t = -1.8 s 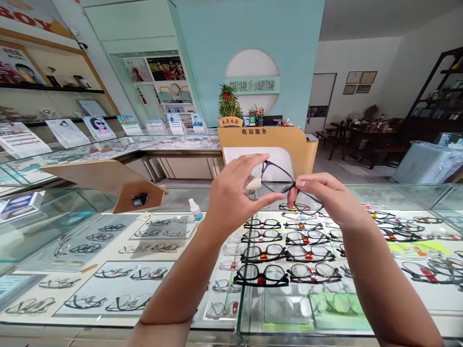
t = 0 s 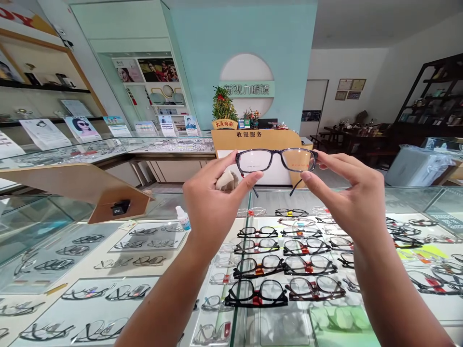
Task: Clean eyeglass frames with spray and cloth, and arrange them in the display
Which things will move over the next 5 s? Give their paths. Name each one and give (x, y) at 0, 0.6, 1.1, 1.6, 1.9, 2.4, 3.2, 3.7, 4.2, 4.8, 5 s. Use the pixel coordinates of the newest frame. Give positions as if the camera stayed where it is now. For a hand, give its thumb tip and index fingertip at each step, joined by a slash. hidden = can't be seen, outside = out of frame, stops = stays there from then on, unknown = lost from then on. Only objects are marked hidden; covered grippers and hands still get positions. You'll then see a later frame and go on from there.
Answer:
right hand: (304, 174)/(307, 155) (304, 177)/(307, 163) (303, 177)/(307, 165) (303, 177)/(306, 165) (303, 178)/(305, 167) (301, 179)/(303, 170) (298, 178)/(300, 171) (298, 178)/(301, 171) (297, 178)/(300, 171) (296, 176)/(300, 168) (299, 174)/(305, 156)

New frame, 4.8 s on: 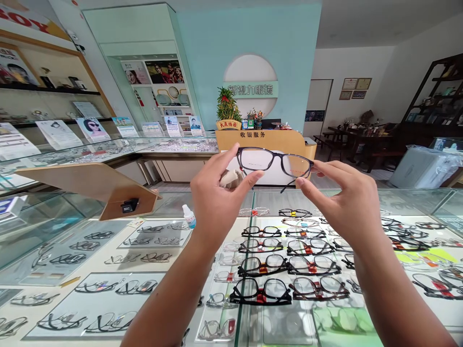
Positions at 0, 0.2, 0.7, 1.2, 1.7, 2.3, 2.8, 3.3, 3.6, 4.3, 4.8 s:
black-framed eyeglasses: (276, 161) (278, 159) (276, 159) (271, 159) (279, 164) (284, 167) (285, 169) (288, 157) (294, 156) (271, 181) (253, 218)
beige cleaning cloth: (230, 179) (232, 177) (235, 178) (234, 179) (238, 185) (240, 186) (240, 188) (250, 205) (261, 216) (231, 185) (227, 194)
left hand: (263, 170)/(246, 148) (262, 170)/(243, 146) (265, 170)/(241, 146) (265, 170)/(235, 147) (272, 179)/(239, 150) (275, 180)/(243, 152) (280, 183)/(244, 157) (267, 165)/(257, 167) (276, 164)/(282, 185) (248, 185)/(232, 194) (238, 198)/(223, 208)
right hand: (300, 177)/(304, 169) (303, 175)/(309, 157) (302, 179)/(310, 143) (307, 174)/(313, 149) (332, 157)/(321, 156) (329, 157)/(324, 157) (327, 155)/(323, 161) (309, 171)/(306, 163) (291, 182)/(287, 176) (279, 190)/(280, 194) (260, 221)/(261, 223)

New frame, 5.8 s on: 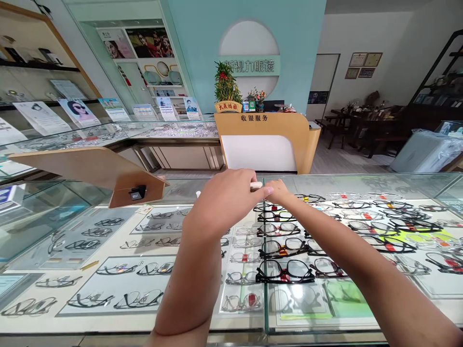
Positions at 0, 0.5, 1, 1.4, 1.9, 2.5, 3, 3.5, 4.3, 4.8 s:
clear pink eyeglasses: (269, 197) (293, 172) (302, 162) (301, 162) (299, 163) (302, 164) (307, 171) (327, 158) (351, 174) (356, 176)
beige cleaning cloth: (255, 185) (257, 167) (267, 167) (269, 169) (272, 162) (274, 162) (261, 152) (293, 178) (256, 197) (173, 199)
left hand: (267, 188)/(251, 198) (277, 163)/(261, 177) (295, 154)/(290, 166) (290, 160)/(290, 164) (297, 163)/(289, 165) (290, 161)/(291, 161) (262, 147)/(271, 143) (298, 174)/(314, 167) (275, 192)/(264, 177) (174, 191)/(170, 184)
right hand: (265, 196)/(266, 197) (294, 174)/(294, 174) (319, 170)/(303, 166) (313, 170)/(301, 169) (307, 171)/(301, 174) (307, 166)/(305, 172) (314, 171)/(312, 178) (335, 158)/(332, 160) (358, 172)/(350, 175) (363, 174)/(356, 178)

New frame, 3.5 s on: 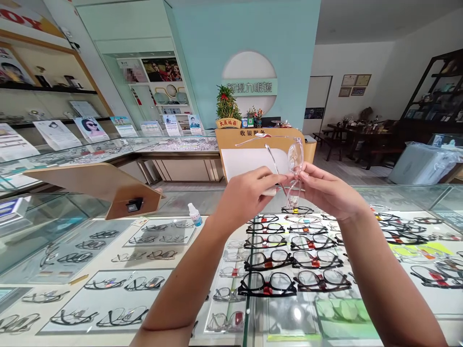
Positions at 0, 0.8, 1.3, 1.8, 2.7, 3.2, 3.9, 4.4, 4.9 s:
clear pink eyeglasses: (294, 173) (350, 201) (337, 203) (331, 213) (262, 294) hidden (275, 307) (290, 288) (299, 280)
beige cleaning cloth: (269, 191) (240, 209) (164, 210) (185, 221) (236, 248) hidden hidden hidden hidden
small white spray bottle: (195, 214) (195, 214) (195, 214) (195, 215) (231, 224) (244, 232) (246, 225) (199, 208) (201, 213)
left hand: (273, 188)/(287, 181) (257, 204)/(249, 189) (166, 204)/(163, 197) (210, 215)/(196, 213) (213, 205)/(240, 228) (254, 228)/(246, 242) (257, 230)/(249, 233) (207, 211)/(203, 213) (210, 217)/(204, 217)
right hand: (299, 174)/(299, 175) (327, 185)/(323, 188) (334, 187)/(330, 190) (326, 190)/(327, 195) (276, 223)/(279, 225) (260, 245)/(264, 245) (274, 223)/(276, 227) (279, 220)/(282, 223) (281, 218)/(283, 222)

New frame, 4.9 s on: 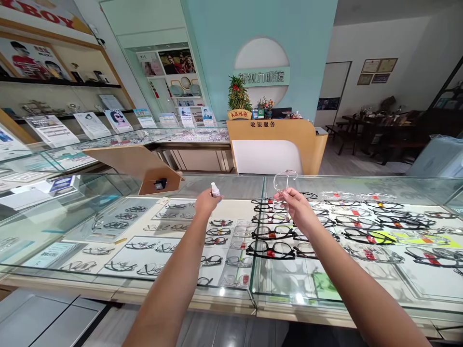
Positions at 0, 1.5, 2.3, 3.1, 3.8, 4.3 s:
clear pink eyeglasses: (282, 192) (281, 189) (282, 195) (292, 140) (297, 138) (288, 139)
beige cleaning cloth: hidden (260, 213) (269, 219) (280, 173) (290, 170) (284, 171)
left hand: (222, 197)/(217, 196) (268, 198)/(265, 199) (277, 203)/(278, 201) (292, 162)/(281, 150) (306, 164)/(299, 157) (285, 146)/(288, 156)
right hand: (283, 192)/(285, 198) (283, 192)/(284, 198) (283, 194)/(283, 199) (296, 138)/(291, 147) (301, 137)/(294, 146) (290, 141)/(290, 153)

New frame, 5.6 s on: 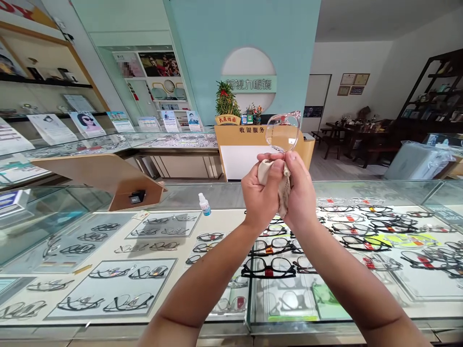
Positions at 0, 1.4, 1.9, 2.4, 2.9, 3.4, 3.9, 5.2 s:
clear pink eyeglasses: (284, 147) (275, 173) (279, 173) (284, 170) (288, 171) (299, 166) (301, 171) (284, 137)
beige cleaning cloth: (276, 183) (259, 175) (266, 175) (269, 177) (274, 177) (253, 174) (259, 168) (237, 162)
left hand: (286, 159)/(284, 164) (269, 152)/(264, 162) (281, 157)/(271, 165) (288, 167)/(277, 163) (291, 169)/(278, 166) (250, 138)/(254, 150) (298, 187)/(281, 139) (271, 153)/(244, 128)
right hand: (286, 150)/(276, 162) (276, 175)/(274, 187) (279, 180)/(275, 191) (285, 174)/(282, 186) (289, 175)/(285, 189) (305, 159)/(299, 177) (308, 164)/(301, 189) (309, 159)/(316, 133)

